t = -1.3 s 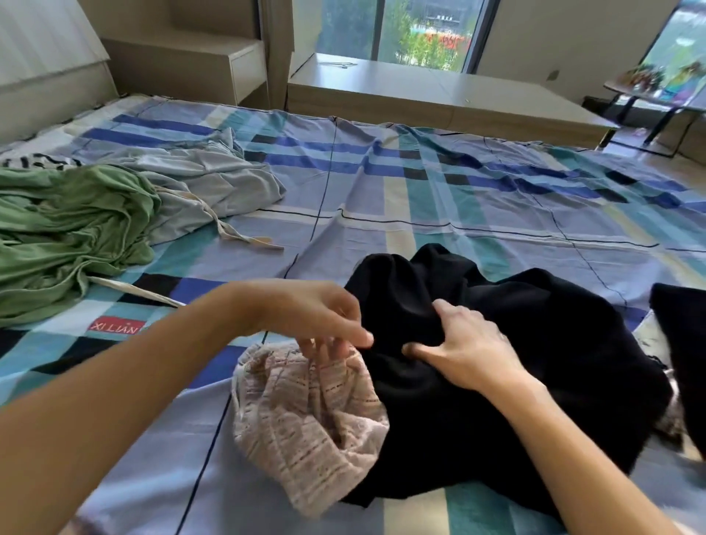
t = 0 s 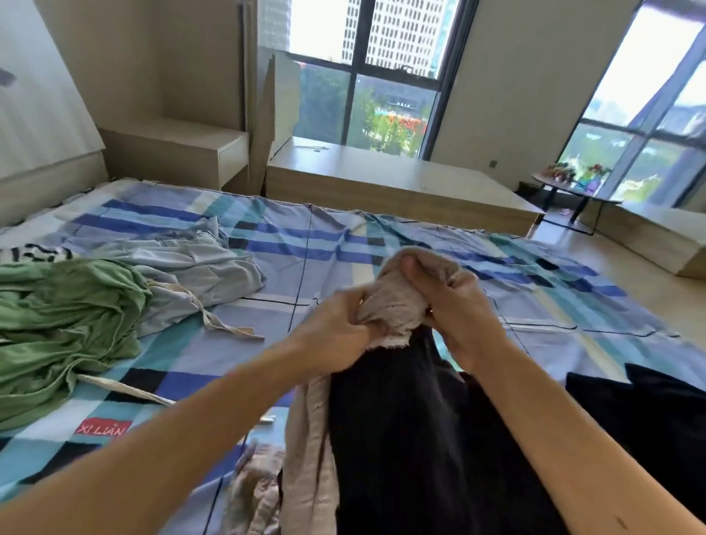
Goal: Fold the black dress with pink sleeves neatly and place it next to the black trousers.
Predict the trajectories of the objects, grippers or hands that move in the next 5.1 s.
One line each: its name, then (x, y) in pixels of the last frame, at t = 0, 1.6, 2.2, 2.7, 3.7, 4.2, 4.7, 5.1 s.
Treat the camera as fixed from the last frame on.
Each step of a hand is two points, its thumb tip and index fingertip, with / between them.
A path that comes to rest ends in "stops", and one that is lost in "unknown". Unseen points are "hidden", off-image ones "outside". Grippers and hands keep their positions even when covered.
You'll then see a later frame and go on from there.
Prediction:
black dress with pink sleeves: (403, 441) (318, 388) (366, 426) (330, 448) (386, 450) (420, 457) (413, 507) (390, 492)
left hand: (387, 334)/(397, 320) (174, 103)/(162, 116) (363, 269)/(351, 277) (335, 217)/(317, 245) (314, 360)/(298, 346) (328, 393)/(343, 375) (379, 351)/(389, 326) (276, 408)/(283, 375)
right hand: (403, 264)/(395, 265) (341, 276)/(341, 269) (341, 211)/(315, 206) (319, 250)/(326, 232) (412, 267)/(405, 258) (514, 315)/(531, 284) (409, 403)/(410, 333) (421, 435)/(411, 410)

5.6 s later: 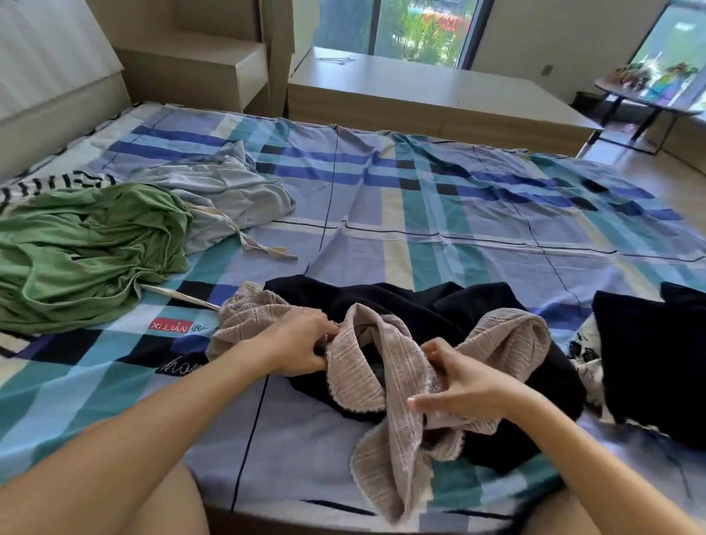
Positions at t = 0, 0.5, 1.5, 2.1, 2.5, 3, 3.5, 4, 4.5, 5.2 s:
black dress with pink sleeves: (414, 370) (425, 368) (427, 366) (389, 301) outside outside outside outside outside (387, 211)
left hand: (334, 360)/(327, 351) (326, 310)/(303, 317) (303, 295)/(309, 303) (273, 126)/(249, 118) unknown
right hand: (406, 408)/(414, 364) (484, 305)/(487, 303) (430, 345)/(437, 354) (499, 148)/(514, 144) unknown

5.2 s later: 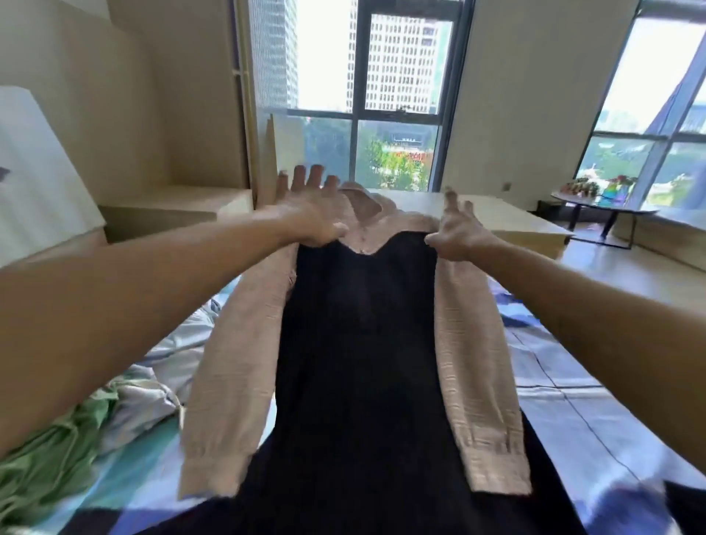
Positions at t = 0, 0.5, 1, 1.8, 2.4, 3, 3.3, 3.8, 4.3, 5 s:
black dress with pink sleeves: (359, 381) (361, 469) (355, 490) (337, 517) outside (359, 482) (348, 478) outside (376, 525) (386, 446)
left hand: (345, 227)/(334, 180) outside/(274, 531) outside/(266, 516) outside outside (344, 510)/(332, 455) (268, 505)/(223, 436) outside outside/(378, 480) (516, 438)/(497, 401)
right hand: (432, 238)/(440, 193) outside/(453, 530) outside outside outside (450, 512)/(451, 448) (455, 494)/(489, 432) outside (572, 357)/(573, 350) outside

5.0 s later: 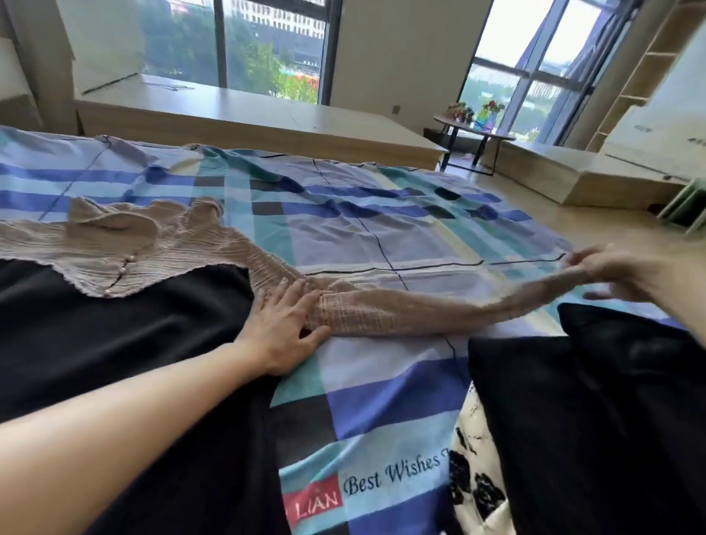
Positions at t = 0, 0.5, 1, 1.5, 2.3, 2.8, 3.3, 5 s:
black dress with pink sleeves: (143, 364) (164, 363) (148, 366) (112, 429) (18, 433) outside outside hidden
left hand: (330, 325)/(319, 288) (336, 329)/(335, 299) (336, 324)/(328, 289) (174, 258)/(187, 288) outside unknown
right hand: (584, 278)/(569, 275) (536, 294)/(539, 286) (535, 247)/(544, 248) (270, 114)/(272, 127) outside outside outside unknown

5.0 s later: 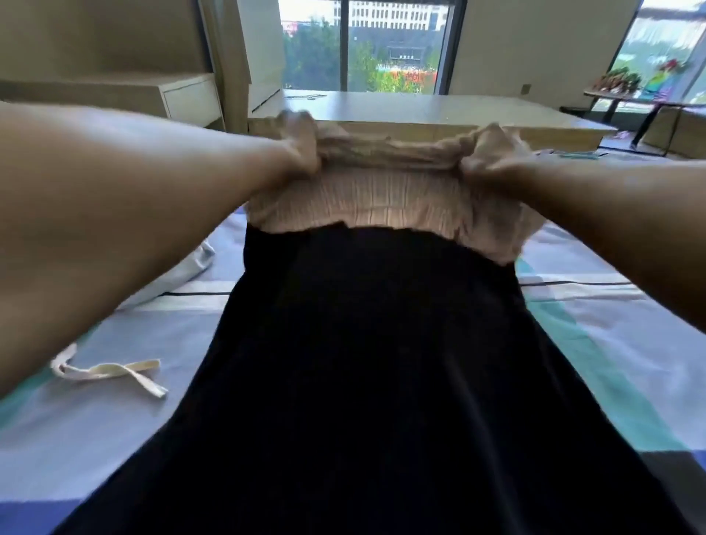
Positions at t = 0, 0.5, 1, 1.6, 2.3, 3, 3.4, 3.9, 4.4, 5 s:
black dress with pink sleeves: hidden outside hidden outside (366, 510) outside outside outside outside outside

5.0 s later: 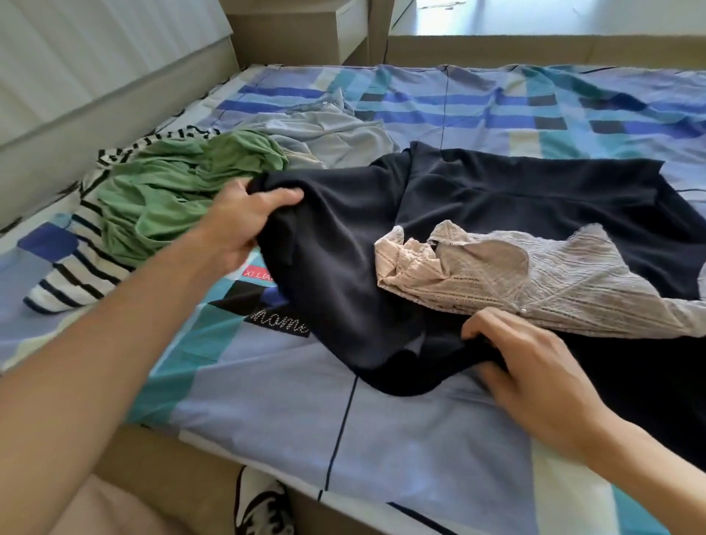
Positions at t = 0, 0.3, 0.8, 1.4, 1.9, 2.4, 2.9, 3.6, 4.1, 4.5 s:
black dress with pink sleeves: (507, 276) (503, 284) (504, 303) (514, 306) (510, 313) (515, 310) (507, 281) (483, 275) (477, 273) (496, 283)
left hand: (301, 196)/(302, 188) (233, 271)/(210, 252) (432, 323)/(454, 237) (385, 273)/(441, 254) (419, 343)/(428, 296) (423, 310)/(411, 260) (478, 244)/(454, 226) (417, 139)/(411, 140) (413, 165)/(420, 142) (403, 123)/(399, 112)
right hand: (485, 369)/(470, 348) (454, 410)/(473, 402) (588, 351)/(596, 243) (642, 347)/(597, 310) (700, 379)/(631, 315) (651, 398)/(697, 406) (584, 268)/(589, 247) (631, 187)/(647, 177) (629, 200)/(630, 170) outside

